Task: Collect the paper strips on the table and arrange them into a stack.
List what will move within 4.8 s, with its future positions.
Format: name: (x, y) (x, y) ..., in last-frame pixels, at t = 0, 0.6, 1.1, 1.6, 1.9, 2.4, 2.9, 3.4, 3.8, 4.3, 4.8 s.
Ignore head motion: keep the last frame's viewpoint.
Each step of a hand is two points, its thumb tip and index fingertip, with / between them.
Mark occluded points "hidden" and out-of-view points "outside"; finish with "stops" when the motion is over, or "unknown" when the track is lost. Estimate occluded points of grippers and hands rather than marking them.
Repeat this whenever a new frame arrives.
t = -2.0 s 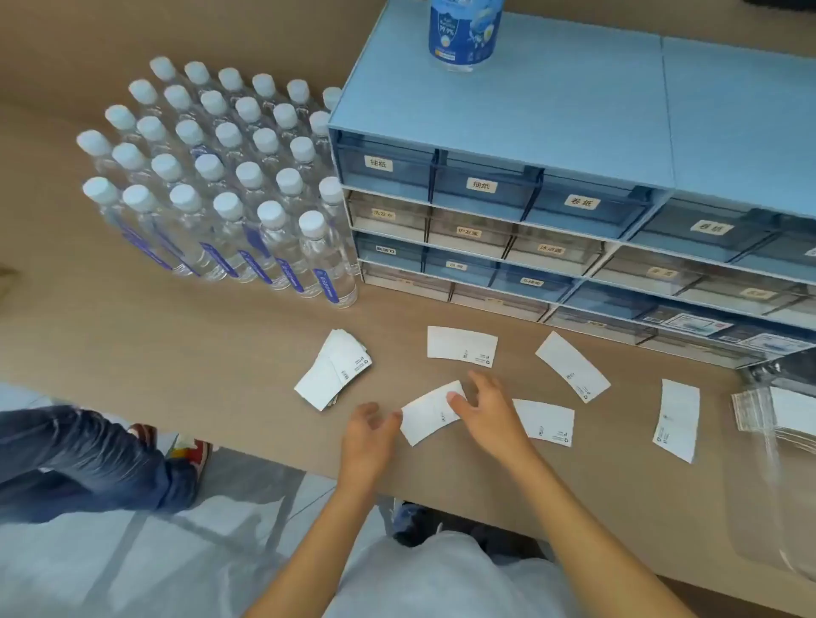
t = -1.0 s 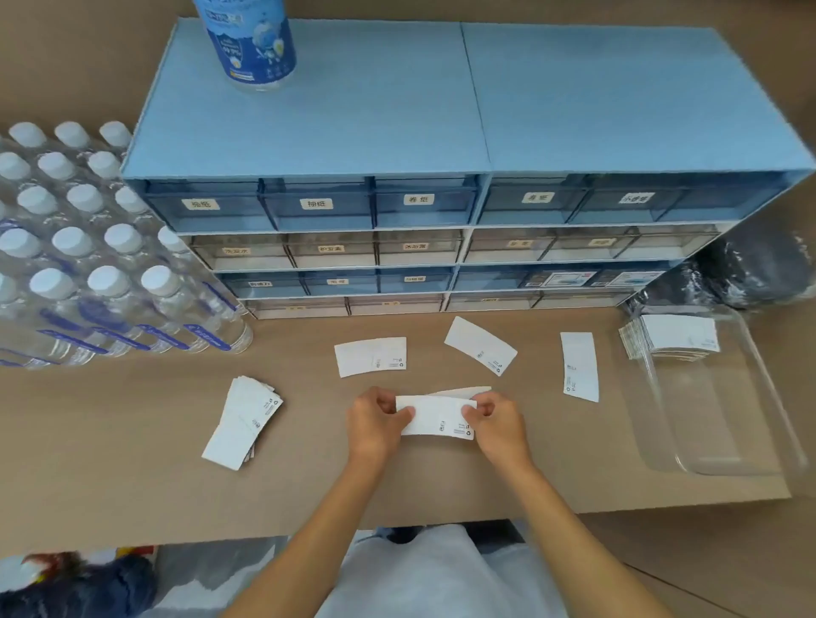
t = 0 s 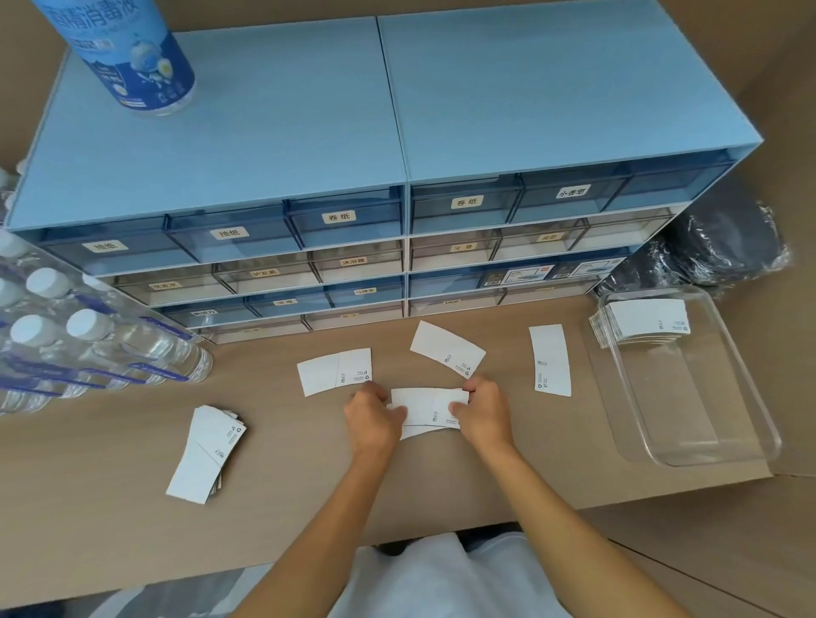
white paper strip: (428, 408) (380, 390) (344, 356) (350, 359) (386, 361) (447, 352) (446, 346) (445, 346) (465, 350) (533, 366) (562, 366)
white paper strip: (423, 431) (360, 411) (326, 371) (329, 374) (362, 371) hidden hidden hidden hidden hidden hidden
white paper strip: (335, 371) (335, 371) (335, 382) (338, 385) (367, 383) hidden hidden hidden hidden hidden hidden
white paper strip: (447, 349) (447, 349) (447, 349) (447, 349) (447, 349) (447, 349) (453, 334) (453, 333) (473, 336) hidden hidden
white paper strip: (551, 359) (551, 359) (551, 359) (551, 359) (551, 359) (551, 359) (551, 359) (551, 359) (551, 359) (551, 359) (571, 374)
left hand: (401, 411)/(388, 400) (351, 389)/(338, 396) (317, 351)/(306, 354) (324, 359)/(311, 357) (359, 354)/(351, 359) (425, 346)/(410, 345) (425, 337)/(409, 335) (423, 335)/(408, 334) (439, 346)/(428, 338) (512, 341)/(512, 331) (559, 333)/(550, 333)
right hand: (459, 407)/(461, 395) (401, 391)/(412, 386) (366, 361)/(378, 364) (369, 361)/(381, 349) (407, 366)/(412, 360) (466, 356)/(470, 358) (458, 346)/(466, 350) (455, 344)/(469, 346) (477, 348)/(492, 346) (549, 393)/(542, 387) (563, 392)/(574, 393)

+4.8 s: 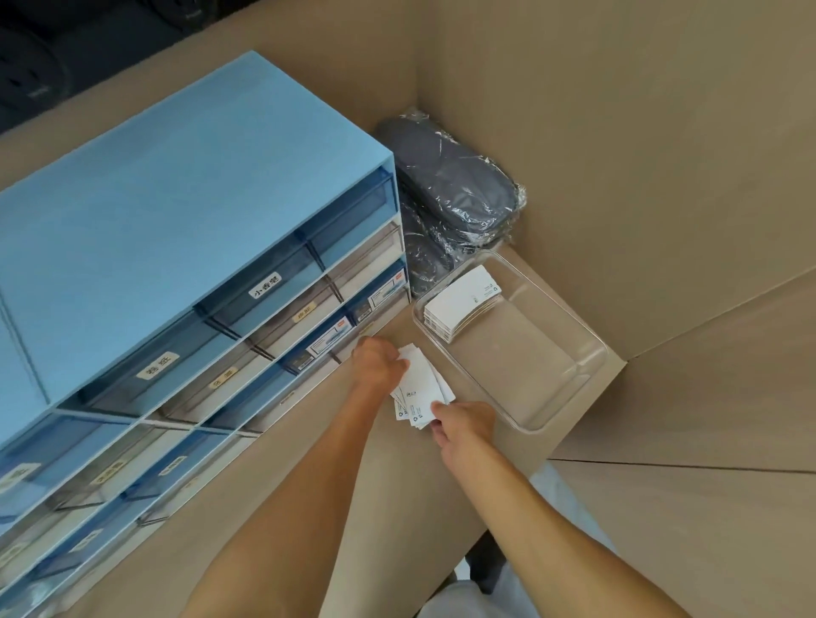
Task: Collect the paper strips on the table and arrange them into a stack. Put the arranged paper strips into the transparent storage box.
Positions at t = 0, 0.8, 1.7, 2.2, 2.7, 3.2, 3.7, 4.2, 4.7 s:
white paper strip: (420, 387) (413, 392) (327, 513) (331, 520) (332, 525) (338, 524) (335, 524) (331, 514) (327, 511)
white paper strip: (437, 384) (434, 384) (324, 478) hidden hidden hidden hidden hidden hidden
left hand: (404, 356)/(399, 359) (392, 376)/(385, 377) (307, 538)/(301, 534) (312, 544)/(302, 539) (312, 541)/(304, 526) (292, 540)/(316, 536) (286, 544)/(309, 548) (281, 540)/(308, 540) (279, 536)/(305, 537)
right hand: (431, 413)/(436, 412) (432, 410)/(431, 403) (352, 486)/(348, 490) (360, 496)/(353, 478) (360, 483)/(353, 480) (359, 484)/(356, 490) (363, 482)/(356, 482) (354, 474)/(354, 469) (351, 472)/(350, 467)

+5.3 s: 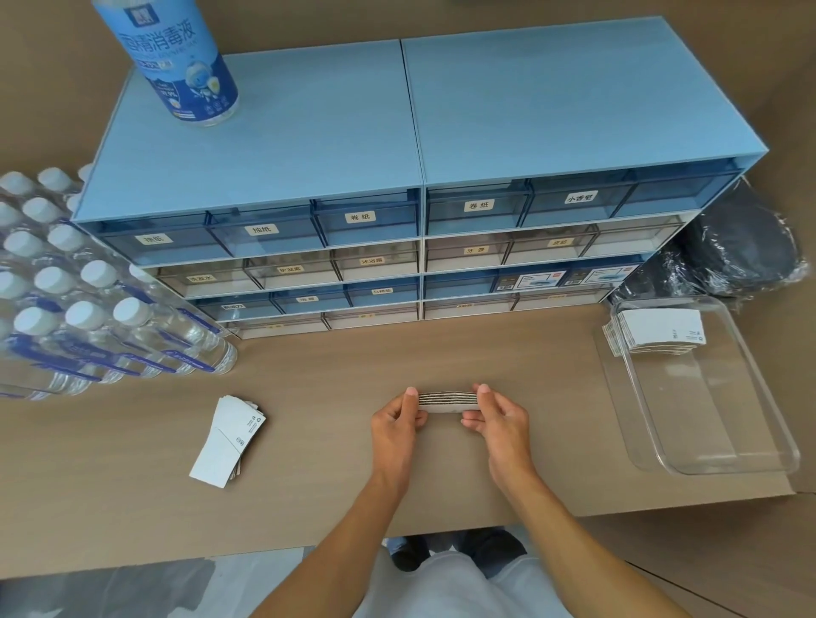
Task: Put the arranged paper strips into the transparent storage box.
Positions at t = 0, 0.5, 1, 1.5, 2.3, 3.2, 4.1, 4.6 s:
white paper strip: (447, 403) (401, 400) (286, 440) (217, 449) (222, 442) (430, 395) (469, 403) (467, 407)
pile of white paper strips: (227, 440) (227, 440) (227, 440) (227, 440) (245, 441) (438, 402) (470, 389) hidden
left hand: (414, 388)/(432, 403) (376, 403)/(380, 404) (271, 456)/(272, 461) (200, 469)/(199, 491) (214, 458)/(207, 487) (418, 397)/(415, 396) (456, 422)/(444, 396) (466, 423)/(448, 389)
right hand: (481, 388)/(469, 388) (430, 394)/(425, 383) (306, 416)/(309, 418) (224, 425)/(235, 424) (235, 425)/(236, 406) (450, 393)/(451, 384) (477, 407)/(495, 373) (487, 380)/(483, 387)

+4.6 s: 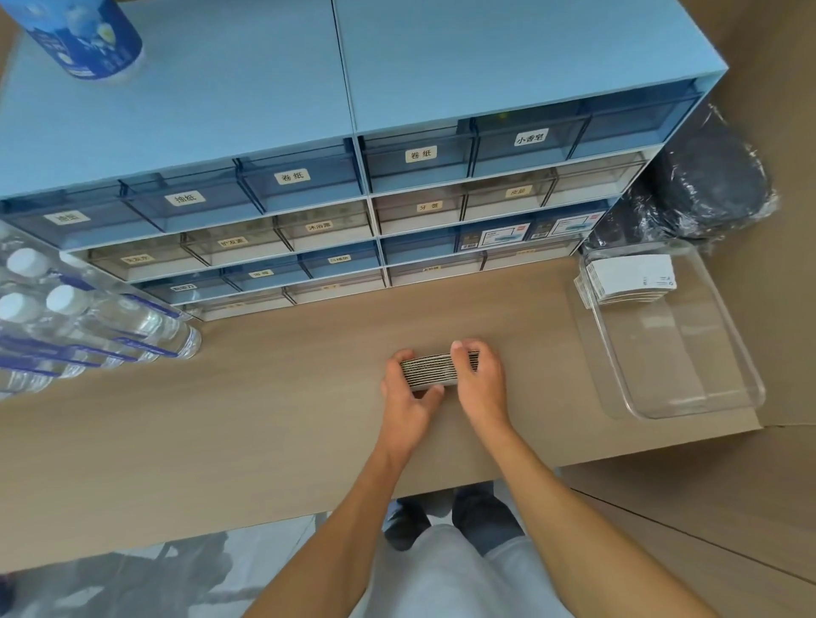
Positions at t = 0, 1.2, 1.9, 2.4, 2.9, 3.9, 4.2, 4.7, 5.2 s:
white paper strip: (437, 371) (443, 367) (439, 366) (442, 362) (459, 331) (691, 302) (669, 305) (640, 311) (641, 313)
left hand: (437, 387)/(417, 355) (408, 351)/(414, 342) (437, 355)/(424, 354) (450, 377)/(427, 352) (457, 326)/(433, 315) (699, 317)/(678, 314) (684, 308)/(667, 317) (650, 311)/(653, 325) (653, 311)/(663, 330)
right hand: (455, 343)/(453, 350) (479, 345)/(461, 348) (478, 343)/(466, 351) (486, 337)/(472, 345) (483, 324)/(474, 318) (707, 312)/(698, 311) (677, 311)/(660, 317) (645, 313)/(628, 326) (646, 319)/(639, 336)

